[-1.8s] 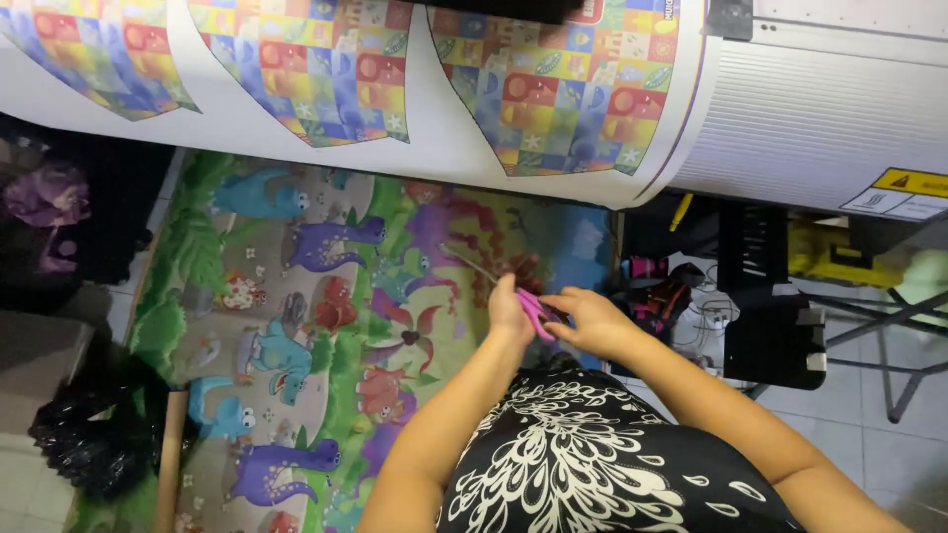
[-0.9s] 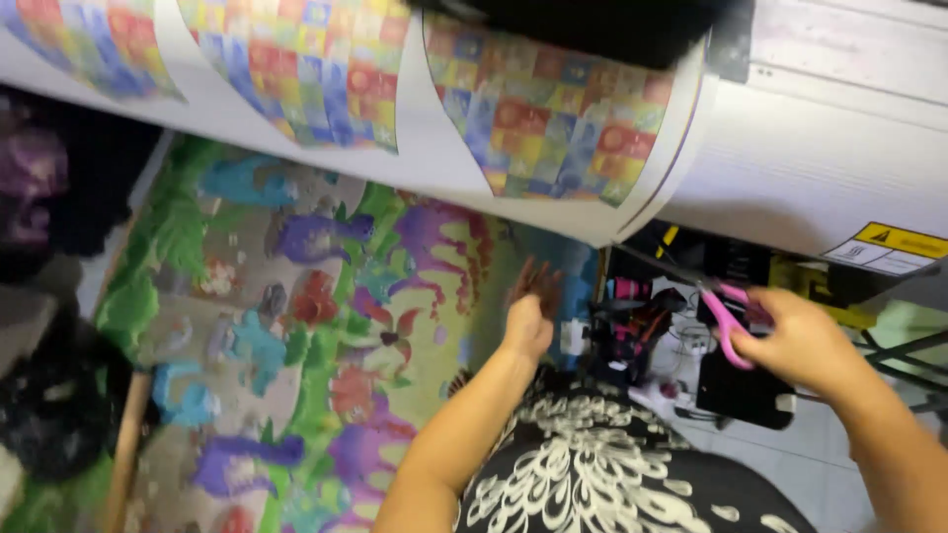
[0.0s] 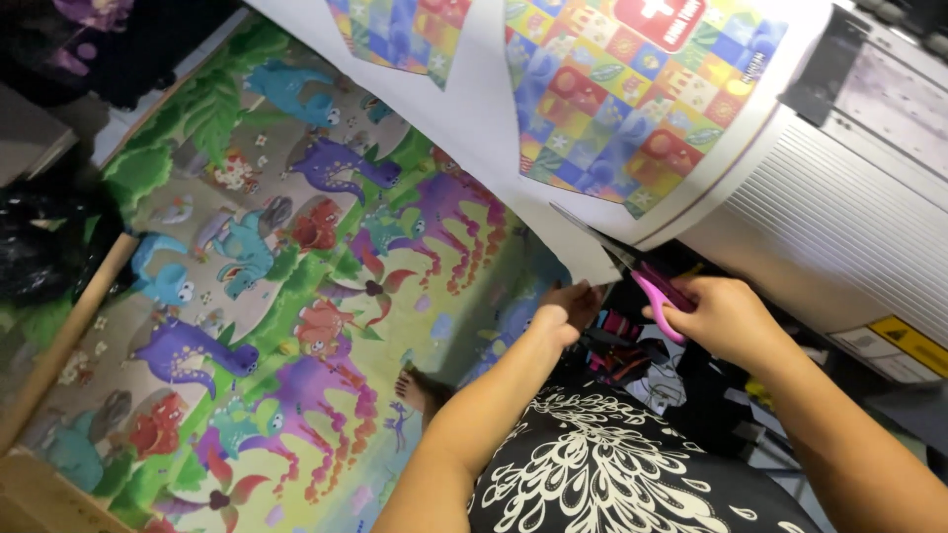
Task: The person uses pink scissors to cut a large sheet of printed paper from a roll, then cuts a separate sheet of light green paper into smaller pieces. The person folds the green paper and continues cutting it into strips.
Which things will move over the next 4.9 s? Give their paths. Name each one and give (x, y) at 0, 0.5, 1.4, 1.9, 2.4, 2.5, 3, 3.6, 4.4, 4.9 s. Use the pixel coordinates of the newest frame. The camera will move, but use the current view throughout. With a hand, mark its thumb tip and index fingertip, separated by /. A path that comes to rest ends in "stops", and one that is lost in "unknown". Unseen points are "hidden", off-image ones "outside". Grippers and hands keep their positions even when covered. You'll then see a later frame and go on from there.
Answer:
pink-handled scissors: (640, 269) (607, 257) (522, 213) (505, 201) (464, 177) (447, 171) (420, 148) (389, 123) (331, 84) (351, 65)
light green and white paper strip: (584, 259) (571, 260) (522, 259) (487, 264) (433, 252) (425, 252) (392, 249) (389, 236) (345, 217) (266, 195)
large colorful printed paper sheet: (415, 33) (394, 44) (358, 30) (334, 18) (299, 4) (287, 1) outside outside outside outside
left hand: (586, 280)/(567, 279) (577, 299)/(578, 297) (530, 331)/(523, 310) (479, 344)/(466, 308) (411, 356)/(415, 298) (397, 356)/(408, 305) (366, 369)/(390, 338) (366, 370)/(389, 340) (286, 358)/(309, 336) (179, 333)/(188, 308)
right hand: (653, 308)/(663, 305) (615, 292)/(631, 289) (526, 252)/(559, 265) (518, 232)/(542, 251) (473, 205)/(487, 225) (447, 203)/(472, 212) (438, 182)/(446, 199) (392, 157)/(419, 139) (334, 118)/(370, 104) (354, 99)/(380, 96)

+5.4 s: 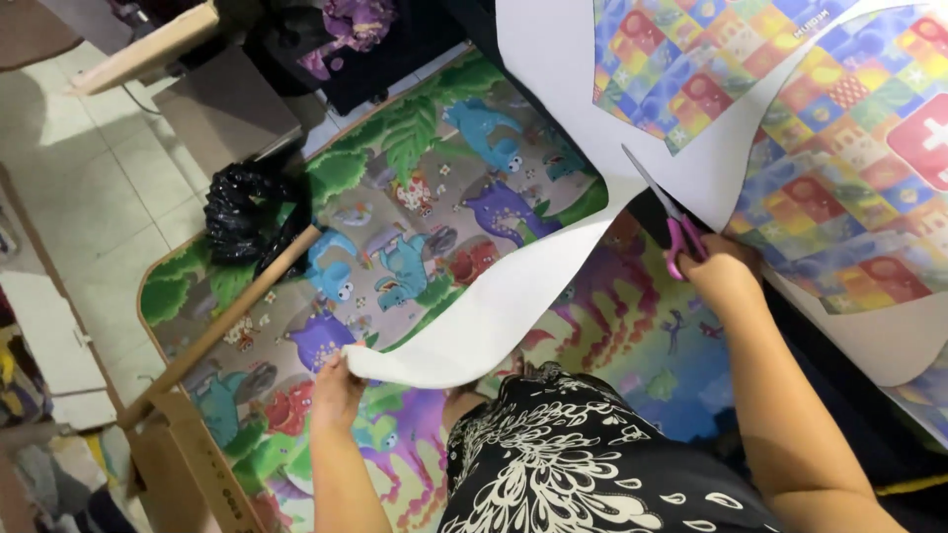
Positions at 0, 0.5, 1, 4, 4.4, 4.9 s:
pink-handled scissors: (675, 218) (628, 186) (628, 169) (533, 198) (512, 280) (696, 432)
light green and white paper strip: (511, 296) (451, 264) (499, 244) (427, 302) (460, 294) (630, 416)
large colorful printed paper sheet: (844, 178) (822, 184) (799, 184) (825, 159) stops
left hand: (354, 354)/(356, 347) (289, 309)/(295, 310) (279, 297)/(275, 304) (280, 339)/(276, 322) (464, 273)/(463, 271) (640, 378)/(641, 379)
right hand: (670, 256)/(695, 251) (624, 221)/(642, 239) (639, 199)/(634, 206) (541, 181)/(543, 189) (497, 322)/(518, 286) (644, 450)/(675, 442)

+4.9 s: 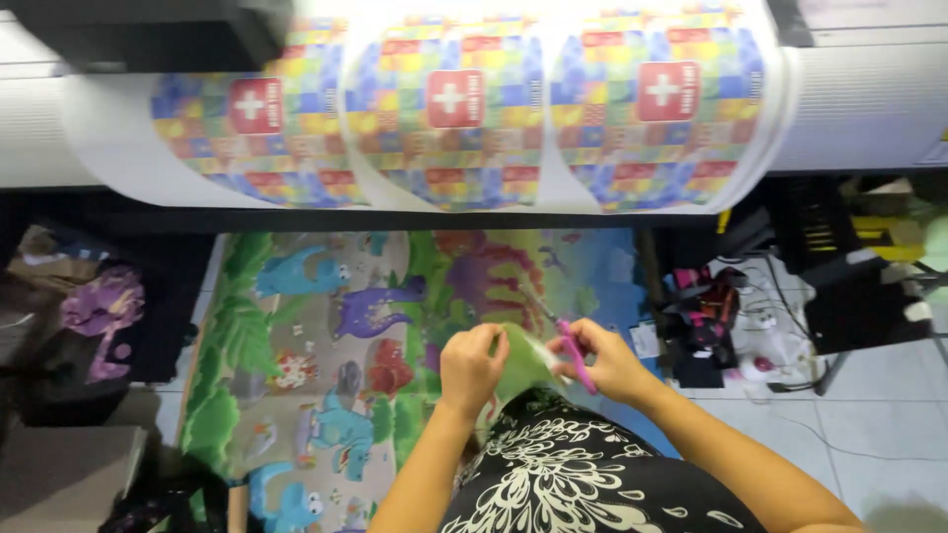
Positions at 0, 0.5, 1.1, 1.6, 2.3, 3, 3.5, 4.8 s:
pink-handled scissors: (561, 327) (872, 300) outside outside (860, 459) outside (935, 466) outside
light green and white paper strip: (521, 363) (724, 340) (920, 472) (879, 477) (782, 484) outside (742, 443) (812, 355)
left hand: (501, 334)/(500, 334) (637, 377)/(643, 342) (797, 411)/(793, 412) (877, 426)/(896, 392) (771, 450)/(769, 413) (645, 414)/(651, 407) (640, 281)/(643, 261) (585, 211)/(583, 214)
right hand: (549, 373)/(561, 347) (811, 322)/(840, 313) outside outside (825, 475)/(876, 475) outside (876, 466)/(908, 460) (922, 324)/(901, 346)

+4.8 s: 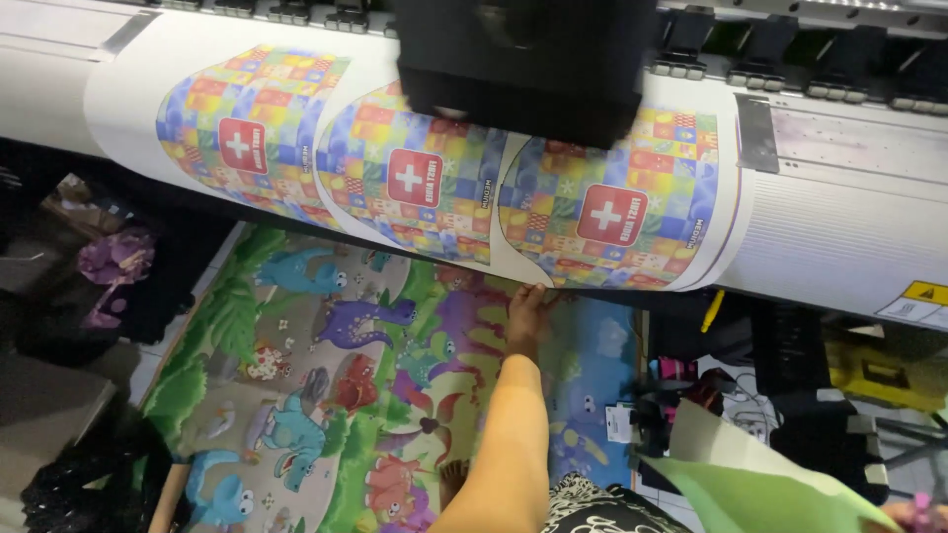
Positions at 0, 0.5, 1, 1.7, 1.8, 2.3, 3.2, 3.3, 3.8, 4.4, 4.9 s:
pink-handled scissors: (918, 521) (854, 470) (825, 464) (805, 468) (790, 461) (713, 341) (685, 312) (685, 311) (689, 305) (678, 308) (672, 314)
light green and white paper strip: (748, 486) (717, 476) (702, 469) (710, 487) (702, 482) (637, 381) (622, 328) (619, 326) (623, 331) (619, 339) (609, 346)
left hand: (543, 282)/(541, 284) (539, 290)/(538, 289) (537, 287)/(535, 287) (536, 291)/(540, 288) (536, 291)/(540, 288) (537, 295)/(537, 293) (538, 296)/(540, 291) (533, 295)/(540, 294) (533, 298)/(534, 297) (535, 294)/(537, 293) (509, 285)/(514, 291)
right hand: (865, 484)/(839, 502) (821, 494)/(834, 470) (804, 500)/(800, 469) (781, 501)/(788, 477) (767, 489)/(773, 467) (701, 359)/(710, 337) (673, 313)/(686, 305) (674, 312)/(690, 303) (672, 310)/(694, 301) (657, 313)/(679, 308) (663, 318)/(679, 314)

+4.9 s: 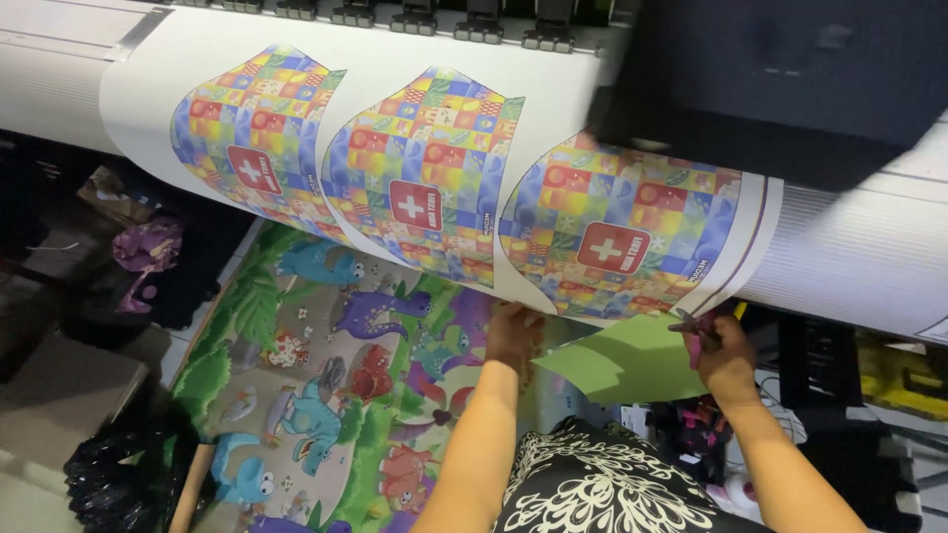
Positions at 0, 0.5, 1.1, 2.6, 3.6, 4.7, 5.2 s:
pink-handled scissors: (695, 330) (695, 328) (699, 371) (709, 392) outside outside outside
light green and white paper strip: (625, 360) (627, 356) (633, 389) (652, 422) (763, 514) (776, 518) (743, 517)
left hand: (521, 296)/(526, 302) (503, 288)/(506, 293) (507, 288)/(511, 291) (611, 408)/(610, 401) (574, 513)/(568, 503) (578, 499)/(575, 473) (546, 485)/(546, 472)
right hand: (684, 335)/(702, 331) (685, 332)/(703, 329) (691, 380)/(701, 352) (684, 414)/(687, 397) (927, 527)/outside (936, 508)/outside (905, 521)/(937, 502)

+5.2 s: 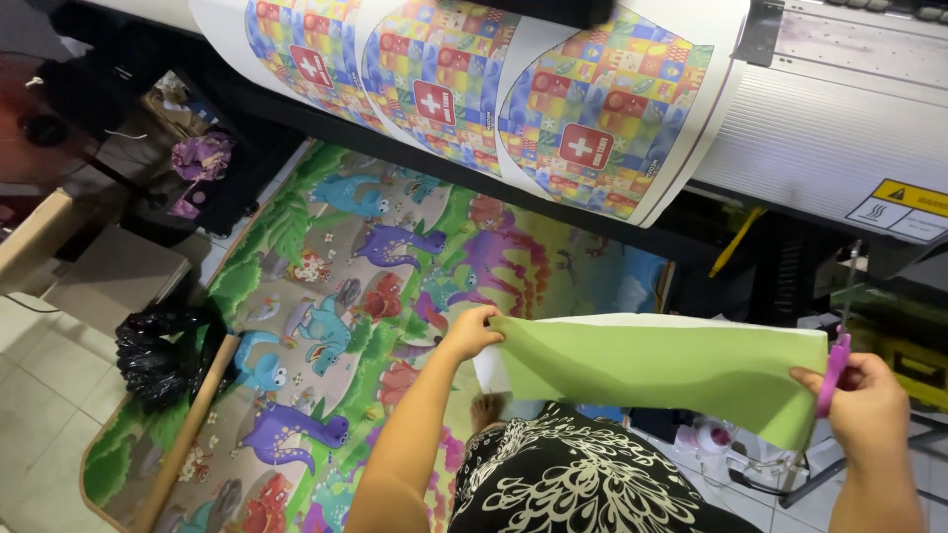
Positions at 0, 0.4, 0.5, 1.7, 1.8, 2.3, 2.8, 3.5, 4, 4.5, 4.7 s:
pink-handled scissors: (841, 341) (841, 334) (822, 324) (619, 258) (619, 258) (625, 312) (653, 355) (577, 345) (565, 379) (603, 401) (627, 382)
light green and white paper strip: (659, 367) (643, 345) (623, 348) (569, 345) (574, 345) (563, 328) (537, 357) (567, 407) (526, 454) (520, 433) (522, 408)
left hand: (502, 337)/(503, 328) (491, 290)/(481, 273) (506, 291)/(501, 268) (570, 284)/(585, 272) (571, 291)/(586, 274) (538, 307)/(558, 296) (455, 308)/(475, 297) (490, 399)/(523, 421) (460, 468)/(467, 469) (430, 439)/(451, 457) (382, 400)/(407, 417)
right hand: (793, 373)/(824, 362) (788, 358)/(830, 356) (767, 343)/(827, 326) (584, 281)/(611, 268) (584, 282)/(612, 269) (600, 340)/(615, 318) (640, 377)/(645, 360) (561, 358)/(558, 350) (551, 408)/(551, 401) (597, 424)/(594, 426) (616, 411)/(619, 402)

